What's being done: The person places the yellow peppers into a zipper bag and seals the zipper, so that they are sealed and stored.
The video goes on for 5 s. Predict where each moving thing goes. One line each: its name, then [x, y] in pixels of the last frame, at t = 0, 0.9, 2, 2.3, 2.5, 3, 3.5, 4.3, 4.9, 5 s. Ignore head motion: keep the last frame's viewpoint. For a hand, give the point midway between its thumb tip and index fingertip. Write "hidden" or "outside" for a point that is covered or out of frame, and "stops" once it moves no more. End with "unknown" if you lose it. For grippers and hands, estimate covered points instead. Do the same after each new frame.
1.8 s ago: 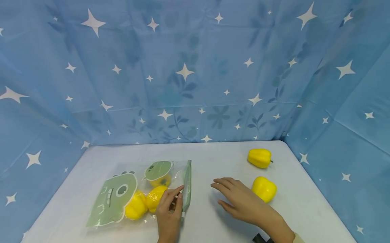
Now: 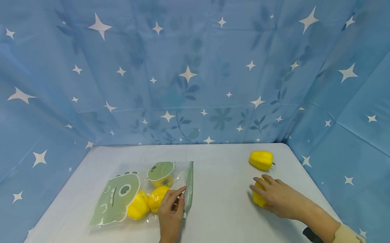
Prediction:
yellow bell pepper: [262, 193] [259, 193] [235, 184] [222, 181] [214, 179] [201, 177] [191, 177] [183, 180] [178, 180] [177, 180]
right hand: [260, 200] [265, 192] [237, 183] [224, 181] [216, 179] [203, 177] [195, 177] [190, 181] stops

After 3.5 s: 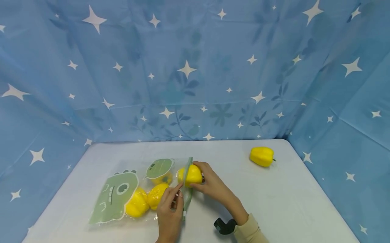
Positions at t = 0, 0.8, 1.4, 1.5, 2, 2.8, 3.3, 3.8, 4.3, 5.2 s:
yellow bell pepper: [190, 175] [182, 178] [177, 178] [176, 178] [173, 176] [163, 174] [160, 176] stops
right hand: [194, 175] [190, 178] [189, 178] [189, 179] [189, 180] [176, 177] [174, 178] [177, 180] [186, 178] [219, 158]

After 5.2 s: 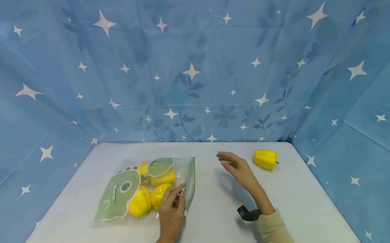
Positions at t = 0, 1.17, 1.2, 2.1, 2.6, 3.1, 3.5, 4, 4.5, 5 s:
yellow bell pepper: [265, 159] [265, 159] [265, 159] [265, 159] [266, 158] [264, 156] [254, 158] [239, 162] [222, 167] [204, 174]
right hand: [222, 159] [278, 148] [279, 148] [275, 157] [275, 157] [273, 154] [261, 155] [247, 159] [230, 163] [210, 170]

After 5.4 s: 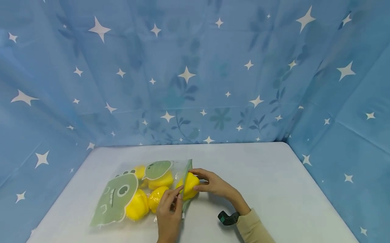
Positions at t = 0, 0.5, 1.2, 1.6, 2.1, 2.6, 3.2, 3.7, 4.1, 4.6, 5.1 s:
yellow bell pepper: [188, 186] [179, 182] [165, 180] [165, 177] [167, 174] stops
left hand: [185, 192] [187, 192] [185, 192] [186, 193] [189, 193] [188, 199] [185, 210] [196, 222] [200, 217] [196, 213] [194, 213]
right hand: [193, 180] [189, 181] [188, 181] [186, 185] [188, 184] [195, 211] [188, 217] [190, 210] [192, 201] [193, 207] [194, 211]

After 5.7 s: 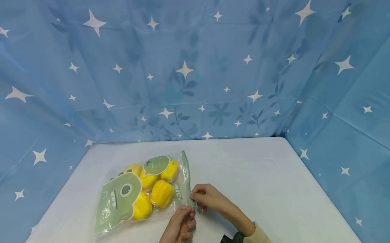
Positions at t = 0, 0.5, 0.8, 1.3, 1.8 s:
clear zipper bag with green dinosaur print: [144, 192] [144, 191] [144, 191] [145, 191] [151, 186]
right hand: [193, 199] [191, 188] [190, 183] [188, 174] [194, 165]

